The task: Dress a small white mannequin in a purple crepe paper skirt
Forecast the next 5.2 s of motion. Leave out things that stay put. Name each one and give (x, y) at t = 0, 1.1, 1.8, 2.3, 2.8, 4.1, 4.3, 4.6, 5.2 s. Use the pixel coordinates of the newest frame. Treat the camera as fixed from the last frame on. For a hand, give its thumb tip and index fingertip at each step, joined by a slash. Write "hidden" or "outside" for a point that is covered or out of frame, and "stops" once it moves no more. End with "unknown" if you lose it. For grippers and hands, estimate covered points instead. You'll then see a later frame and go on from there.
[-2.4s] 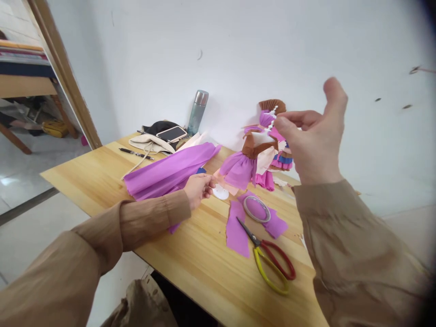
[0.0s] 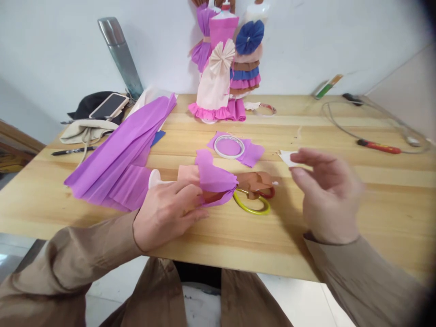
left hand: (204, 208)/(196, 204) (219, 222)/(210, 203) (210, 209)/(209, 205) (206, 203)/(201, 212) (206, 193)/(202, 201) (220, 213)/(211, 217) (218, 224)/(218, 211) (213, 211)/(212, 189) (205, 206)/(200, 215)
right hand: (289, 171)/(298, 156) (242, 203)/(227, 201) (244, 202)/(227, 204) (255, 204)/(236, 196) (250, 186)/(238, 186) (216, 207)/(219, 216) (220, 208)/(224, 219) (214, 210)/(220, 225) (219, 213)/(213, 218)

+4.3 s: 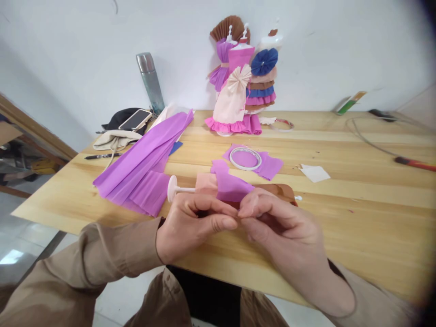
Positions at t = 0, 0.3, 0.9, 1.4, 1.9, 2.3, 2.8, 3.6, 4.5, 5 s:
thin strip of double-sided tape: hidden hidden (231, 217) (225, 207) (230, 202) (227, 200) (230, 207) (223, 200) stops
left hand: (241, 226)/(238, 216) (236, 212)/(232, 194) (227, 208)/(220, 219) (218, 199)/(216, 215) (221, 192)/(216, 206) (225, 198)/(221, 207) (228, 206)/(228, 211) (215, 206)/(221, 218) (218, 204)/(223, 212) (222, 202)/(222, 209)
right hand: (241, 212)/(246, 222) (233, 216)/(241, 232) (239, 219)/(233, 224) (243, 211)/(236, 206) (247, 205)/(244, 217) (246, 200)/(239, 196) (236, 203)/(238, 218) (231, 197)/(233, 211) (231, 196)/(235, 210) (233, 195)/(236, 209)

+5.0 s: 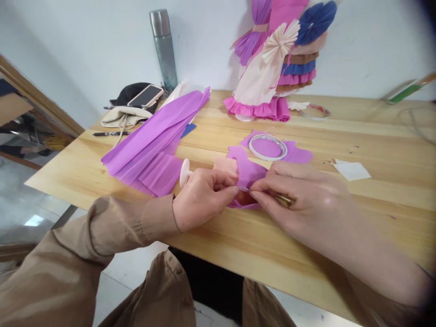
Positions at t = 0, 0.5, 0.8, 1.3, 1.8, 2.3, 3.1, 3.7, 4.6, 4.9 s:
thin strip of double-sided tape: (244, 190) (244, 189) (245, 190) (256, 188) (243, 191) (240, 193) (242, 191) stops
left hand: (241, 191)/(240, 199) (237, 189)/(236, 200) (236, 190)/(233, 201) (240, 192)/(236, 202) (239, 190)/(235, 202) (237, 188)/(225, 204) (241, 190)/(233, 202) (235, 188)/(228, 200) stops
right hand: (257, 184)/(258, 200) (255, 185)/(252, 192) (256, 188)/(253, 191) (269, 187)/(264, 200) (258, 189)/(250, 202) (256, 190)/(249, 199) (256, 187)/(249, 197) (269, 186)/(258, 188) (258, 191)/(262, 200) (262, 190)/(265, 200)

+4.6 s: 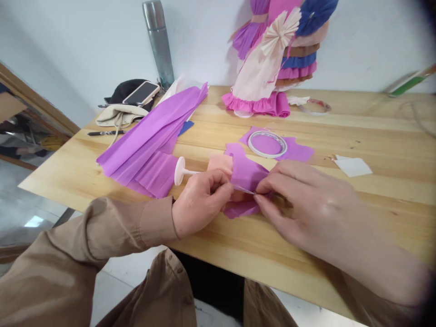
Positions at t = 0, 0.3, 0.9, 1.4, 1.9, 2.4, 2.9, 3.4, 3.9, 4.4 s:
right hand: (258, 190)/(262, 199) (262, 189)/(265, 199) (255, 201)/(254, 206) (260, 200)/(264, 208) (262, 195)/(257, 197) (268, 196)/(260, 193) (253, 191)/(257, 203) (246, 193)/(249, 202) (245, 187)/(246, 198) (244, 183)/(246, 195)

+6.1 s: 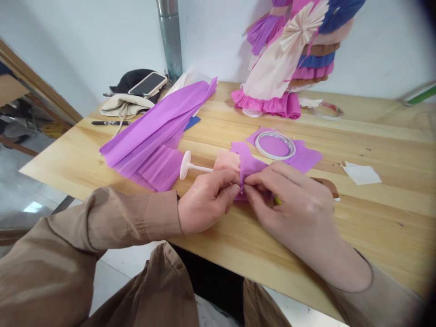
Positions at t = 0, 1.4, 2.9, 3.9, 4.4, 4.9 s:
right hand: (251, 181)/(249, 194) (245, 183)/(246, 195) (290, 183)/(277, 184) (270, 188)/(265, 192) (254, 187)/(254, 190) (249, 185)/(251, 195)

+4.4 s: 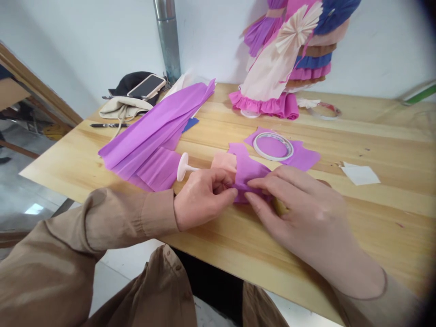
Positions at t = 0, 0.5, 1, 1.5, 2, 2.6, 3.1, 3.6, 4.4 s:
left hand: (237, 192)/(233, 197) (241, 183)/(232, 195) (235, 186)/(228, 201) (237, 183)/(224, 200) (229, 189)/(222, 202) (230, 185)/(229, 198) (229, 185)/(223, 198) (227, 194)/(219, 203) (237, 177)/(223, 197)
right hand: (251, 189)/(251, 192) (246, 187)/(248, 197) (245, 194)/(248, 205) (248, 193)/(248, 203) (250, 188)/(248, 194) (241, 186)/(239, 196) (239, 186)/(238, 197) (241, 188)/(240, 201) (249, 188)/(245, 194)

